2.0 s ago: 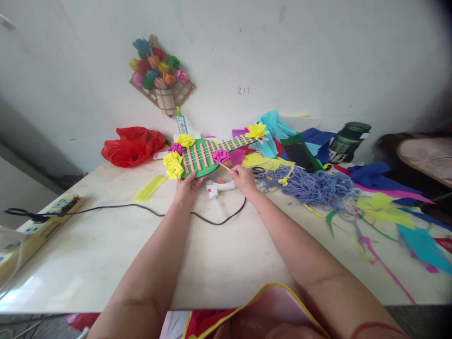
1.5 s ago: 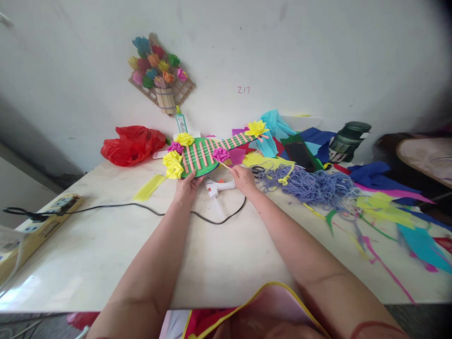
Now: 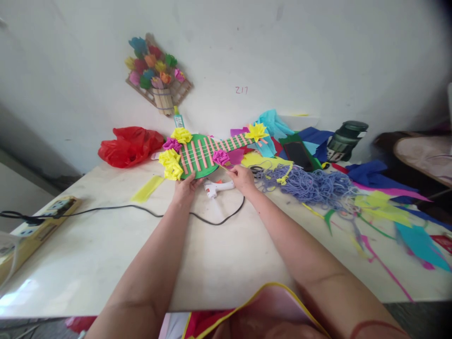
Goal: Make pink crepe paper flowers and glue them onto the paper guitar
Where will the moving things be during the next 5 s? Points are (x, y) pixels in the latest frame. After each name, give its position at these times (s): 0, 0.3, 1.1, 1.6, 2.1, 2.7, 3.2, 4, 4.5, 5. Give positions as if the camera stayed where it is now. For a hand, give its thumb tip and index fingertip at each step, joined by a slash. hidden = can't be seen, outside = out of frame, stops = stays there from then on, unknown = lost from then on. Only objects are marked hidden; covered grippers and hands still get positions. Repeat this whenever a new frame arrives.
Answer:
thin wooden stick: (227, 169) (227, 169) (226, 168) (226, 168) (227, 167) (228, 168) (228, 168) (236, 159) (251, 149) (236, 159)
right hand: (228, 172)/(230, 175) (229, 172)/(231, 175) (229, 169)/(229, 174) (227, 170)/(229, 171) (230, 169)/(231, 172) (231, 171)/(233, 172) (236, 172)/(237, 174) (241, 163)/(241, 168) (256, 155)/(249, 160) (240, 164)/(238, 169)

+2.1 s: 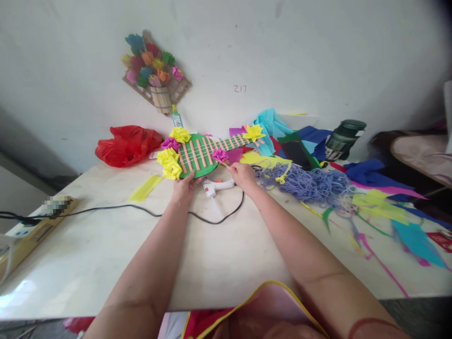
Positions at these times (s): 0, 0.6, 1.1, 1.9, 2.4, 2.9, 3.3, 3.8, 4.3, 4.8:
thin wooden stick: (226, 166) (227, 167) (227, 167) (235, 158) (250, 148) (234, 158) (232, 161) stops
right hand: (229, 168)/(230, 171) (230, 170)/(232, 171) (235, 171)/(236, 173) (240, 162)/(240, 167) (255, 154)/(248, 159) (238, 163)/(237, 167) (236, 165)/(236, 170) stops

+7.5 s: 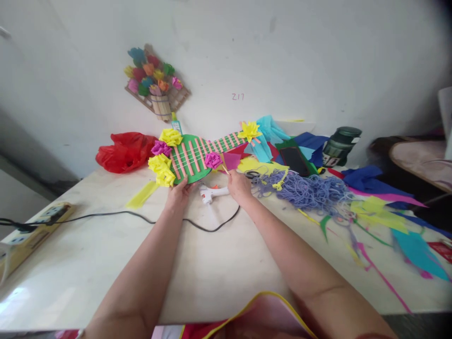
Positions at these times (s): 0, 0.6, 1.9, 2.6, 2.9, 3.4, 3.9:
green paper guitar with flowers: (194, 156) (194, 155) (193, 160) (179, 160) (177, 160) (172, 163) (167, 168)
thin wooden stick: (225, 167) (235, 166) (244, 175) (272, 195) stops
left hand: (188, 177)/(181, 169) (189, 177)/(183, 170) (188, 176)/(181, 168) (181, 175)/(170, 170) (180, 175)/(169, 170) (175, 177)/(164, 172) (169, 178)/(160, 179)
right hand: (230, 176)/(228, 176) (237, 170)/(235, 174) (247, 177)/(247, 179) (239, 176)/(239, 178) stops

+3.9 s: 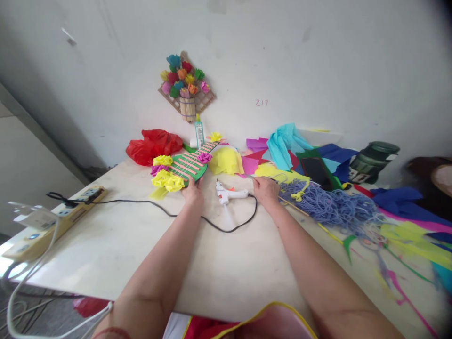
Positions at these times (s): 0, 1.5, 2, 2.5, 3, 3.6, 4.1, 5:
green paper guitar with flowers: (189, 165) (181, 160) (167, 166) (169, 167) (173, 168) stops
left hand: (191, 175)/(182, 174) (188, 175)/(181, 170) (179, 177)/(178, 172) (182, 178)/(179, 173) (186, 178)/(182, 174) (189, 178)/(189, 173) (205, 177)/(208, 176) (158, 176)/(166, 175)
right hand: (255, 180)/(254, 182) (255, 182)/(254, 185) (255, 183)/(253, 186) (253, 184)/(251, 187) (253, 184)/(251, 188) (253, 185)/(250, 188) (253, 184)/(251, 186) (201, 177)/(199, 179)

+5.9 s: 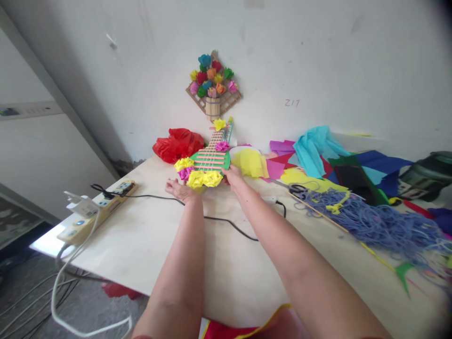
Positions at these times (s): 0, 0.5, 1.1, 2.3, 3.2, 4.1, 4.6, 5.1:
green paper guitar with flowers: (210, 160) (248, 144) (257, 152) (255, 154) (262, 161) (260, 158) stops
left hand: (169, 183)/(169, 178) (212, 176)/(217, 172) (229, 181)/(229, 174) (231, 184)/(226, 173) (233, 186)/(231, 174) (232, 184)/(229, 172) stops
right hand: (221, 169)/(221, 168) (259, 164)/(258, 160) (268, 172)/(267, 165) (267, 174)/(264, 169) (285, 159)/(283, 157) (288, 155)/(283, 157) (285, 154)/(280, 156) (284, 154)/(279, 155)

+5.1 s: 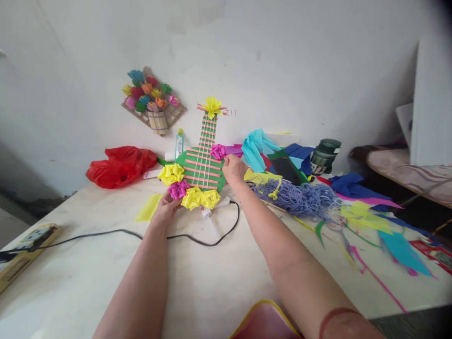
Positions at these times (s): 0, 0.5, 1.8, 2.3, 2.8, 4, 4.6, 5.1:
green paper guitar with flowers: (202, 166) (202, 165) (200, 165) (201, 164) (202, 165) (193, 164) (182, 169) (180, 170)
left hand: (184, 198)/(179, 186) (184, 198)/(179, 186) (183, 198)/(178, 186) (183, 197)/(178, 185) (183, 197)/(179, 186) (179, 197)/(173, 186) (173, 196)/(166, 186) (169, 196)/(164, 187)
right hand: (227, 160)/(225, 161) (227, 159)/(225, 160) (227, 159)/(225, 160) (225, 158)/(223, 158) (225, 157)/(223, 157) (222, 160)/(218, 165) (220, 169)/(219, 175) (222, 171)/(221, 179)

